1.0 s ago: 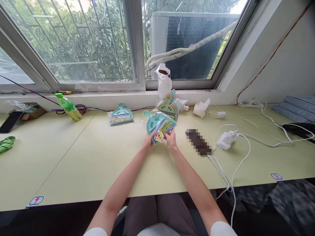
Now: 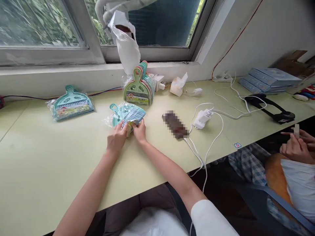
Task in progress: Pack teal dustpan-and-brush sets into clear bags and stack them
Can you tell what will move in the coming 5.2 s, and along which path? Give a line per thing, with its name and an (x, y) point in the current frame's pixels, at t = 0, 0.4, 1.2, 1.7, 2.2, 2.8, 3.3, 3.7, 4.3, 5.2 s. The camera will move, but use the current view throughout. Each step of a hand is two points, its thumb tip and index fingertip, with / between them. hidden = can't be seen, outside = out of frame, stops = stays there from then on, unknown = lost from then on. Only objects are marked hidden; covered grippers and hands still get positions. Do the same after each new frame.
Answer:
bagged teal dustpan-and-brush set: (127, 115) (124, 112) (126, 111) (124, 112) (125, 111) (123, 115) (123, 116) (133, 114) (140, 113) (136, 111)
left hand: (125, 129)/(129, 123) (128, 122)/(131, 117) (131, 118)/(135, 110) (127, 120)/(130, 109) (130, 121)/(133, 111) (125, 124)/(128, 114) (124, 131)/(125, 122) (125, 131)/(128, 122) (132, 131)/(134, 134) (131, 133)/(131, 128)
right hand: (132, 123)/(136, 121) (128, 123)/(131, 120) (129, 121)/(131, 119) (125, 123)/(130, 119) (128, 122)/(131, 119) (127, 124)/(130, 121) (127, 123)/(132, 121) (137, 120)/(143, 117) (142, 118)/(148, 116) (137, 120)/(147, 114)

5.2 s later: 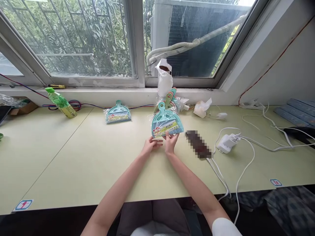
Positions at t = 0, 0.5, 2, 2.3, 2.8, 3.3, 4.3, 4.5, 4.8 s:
bagged teal dustpan-and-brush set: (166, 124) (160, 125) (156, 127) (152, 127) (151, 130) (153, 132) (158, 130) (157, 130) (152, 129)
left hand: (160, 141)/(160, 137) (149, 132)/(151, 132) (154, 137)/(150, 132) (148, 136)/(145, 130) unknown
right hand: (167, 131)/(174, 127) (163, 131)/(167, 126) (159, 133)/(162, 130) (164, 130)/(162, 132) (164, 133)/(163, 128) (168, 130)/(164, 127) (170, 131)/(168, 126) (169, 131)/(168, 126) (161, 135)/(163, 127)

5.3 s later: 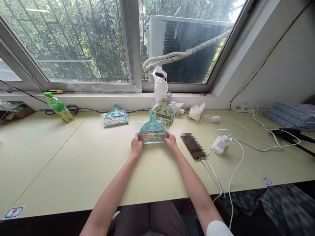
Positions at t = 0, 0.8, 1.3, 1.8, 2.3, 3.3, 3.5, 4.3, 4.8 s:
bagged teal dustpan-and-brush set: (153, 130) (161, 113) stops
left hand: (143, 137)/(143, 135) (151, 116)/(151, 114) (153, 117)/(151, 113) (154, 117)/(154, 114) (155, 117)/(153, 115) (156, 118)/(153, 116) (156, 118)/(153, 116) (152, 117)/(153, 115) (151, 118)/(153, 115)
right hand: (161, 136)/(161, 133) (171, 121)/(171, 119) (166, 121)/(171, 117) (170, 121)/(172, 116) (170, 120)/(173, 116) (168, 121)/(173, 116) (169, 121)/(173, 116) (170, 121)/(173, 116) (170, 123)/(173, 116)

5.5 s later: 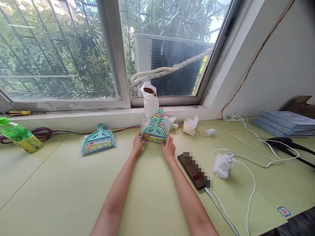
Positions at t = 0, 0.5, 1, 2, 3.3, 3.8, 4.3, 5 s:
teal dustpan: (99, 140) (99, 140) (99, 140) (134, 156) (128, 151) (134, 152) (133, 161) (137, 156)
teal hand brush: (99, 138) (99, 138) (99, 138) (133, 153) (127, 148) (133, 148) (132, 159) (136, 154)
colorful label card: (98, 146) (98, 146) (98, 146) (135, 165) (133, 159) (138, 158) (139, 160) (142, 157)
clear plastic bag: (97, 142) (97, 142) (97, 142) (132, 159) (128, 156) (133, 157) (98, 149) (81, 167)
left hand: (145, 139)/(142, 133) (124, 151)/(120, 144) (103, 167)/(104, 161) (120, 168)/(114, 158) (109, 164)/(118, 159) (114, 166)/(128, 161) (83, 168)/(94, 157) (100, 169)/(107, 160)
right hand: (166, 143)/(169, 135) (162, 153)/(165, 142) (159, 162)/(155, 152) (141, 177)/(125, 177) (140, 168)/(141, 165) (144, 167)/(146, 159) (144, 168)/(146, 162) (146, 167)/(148, 161)

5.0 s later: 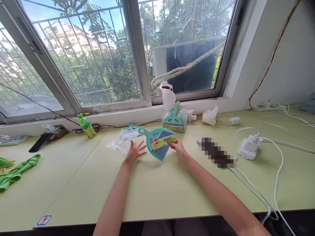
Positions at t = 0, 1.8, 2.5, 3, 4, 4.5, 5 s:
teal dustpan: (159, 142) (157, 151) (156, 158) (157, 157) (173, 161) (172, 159) (173, 157)
teal hand brush: (158, 140) (179, 139) (185, 153) (183, 150) (174, 160) (173, 158) (174, 157)
colorful label card: (163, 142) hidden hidden hidden (186, 144) stops
left hand: (134, 141)/(137, 139) (146, 145)/(149, 150) (144, 147)/(145, 151) (146, 149)/(143, 157) (158, 154)/(158, 154) (154, 153)/(159, 151) (154, 152)/(159, 153)
right hand: (167, 142)/(168, 140) (175, 132)/(173, 136) (177, 145)/(181, 145) (178, 143)/(181, 143) (167, 152)/(169, 151) (164, 153)/(165, 152) (164, 153)/(165, 152)

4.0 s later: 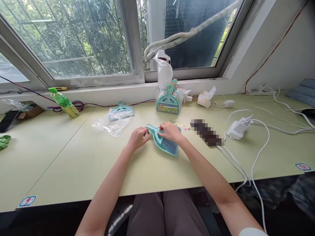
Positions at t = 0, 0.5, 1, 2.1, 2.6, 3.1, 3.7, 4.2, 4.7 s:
teal dustpan: (165, 142) (164, 139) (165, 138) (145, 123) (147, 124) (146, 123) (152, 123) (150, 122) (149, 123)
teal hand brush: (165, 140) (165, 139) (166, 137) (146, 122) (148, 124) (147, 122) (152, 122) (150, 121) (149, 122)
colorful label card: (179, 126) (179, 126) (179, 126) (170, 126) (177, 133) (170, 122) (162, 126) (158, 124) (157, 125)
left hand: (150, 135)/(149, 135) (146, 134)/(151, 132) (146, 133)/(151, 134) (145, 128)/(142, 124) (147, 129)/(144, 124) (148, 129)/(144, 123) (157, 132)/(152, 124) (153, 131)/(148, 123) (151, 130)/(142, 122)
right hand: (159, 133)/(161, 132) (156, 134)/(157, 133) (156, 134)/(157, 133) (170, 129)/(169, 124) (170, 131)/(170, 124) (166, 119)/(166, 120) (161, 120)/(162, 122) (161, 122)/(162, 121) (157, 124)/(158, 120)

